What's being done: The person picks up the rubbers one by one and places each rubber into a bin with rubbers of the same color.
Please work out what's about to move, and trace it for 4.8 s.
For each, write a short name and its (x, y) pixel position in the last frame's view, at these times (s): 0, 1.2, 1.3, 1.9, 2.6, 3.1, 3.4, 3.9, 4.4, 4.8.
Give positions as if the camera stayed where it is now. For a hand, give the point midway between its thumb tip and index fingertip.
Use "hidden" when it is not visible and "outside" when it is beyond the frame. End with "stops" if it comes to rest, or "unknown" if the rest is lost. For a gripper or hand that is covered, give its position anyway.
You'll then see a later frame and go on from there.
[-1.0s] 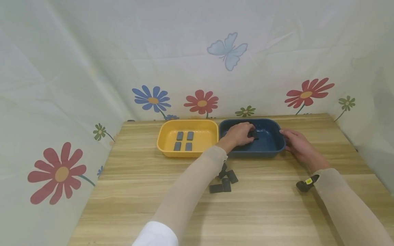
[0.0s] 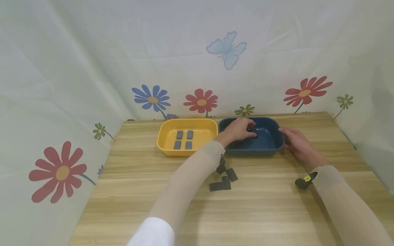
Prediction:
black rectangular rubber: (231, 174) (231, 174) (231, 174) (233, 174) (234, 172) (231, 146) (239, 138) (236, 139) stops
left hand: (250, 130) (232, 170) (229, 171) (230, 172) (232, 171) (235, 149) (236, 138) (235, 138) (233, 141) (233, 142)

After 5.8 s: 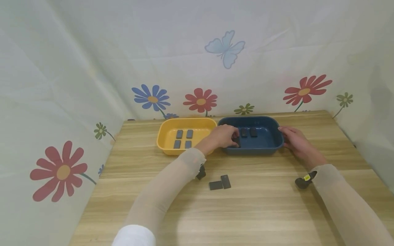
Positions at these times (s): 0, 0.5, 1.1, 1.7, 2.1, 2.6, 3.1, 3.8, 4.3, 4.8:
left hand: (233, 141) (233, 141) (234, 137) (231, 155) (224, 173) (221, 179) stops

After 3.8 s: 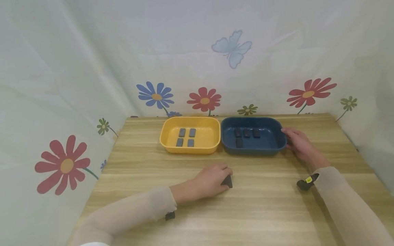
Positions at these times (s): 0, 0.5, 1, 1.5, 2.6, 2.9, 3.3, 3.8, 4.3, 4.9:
black rectangular rubber: (228, 181) (228, 181) (228, 182) (236, 167) (248, 140) stops
left hand: (226, 179) (225, 180) (226, 180) (233, 166) (246, 139) (246, 139) stops

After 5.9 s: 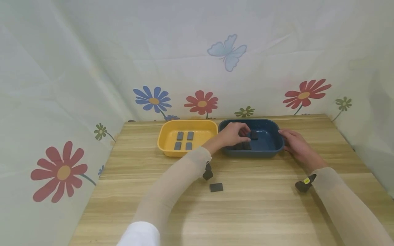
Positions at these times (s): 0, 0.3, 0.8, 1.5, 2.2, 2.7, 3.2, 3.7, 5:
black rectangular rubber: (216, 187) (216, 187) (216, 187) (216, 187) (216, 189) (217, 190) (219, 191) (233, 179) (255, 140)
left hand: (244, 136) (242, 132) (229, 155) (211, 183) (212, 188) (212, 187) (214, 189) (228, 178) (249, 139)

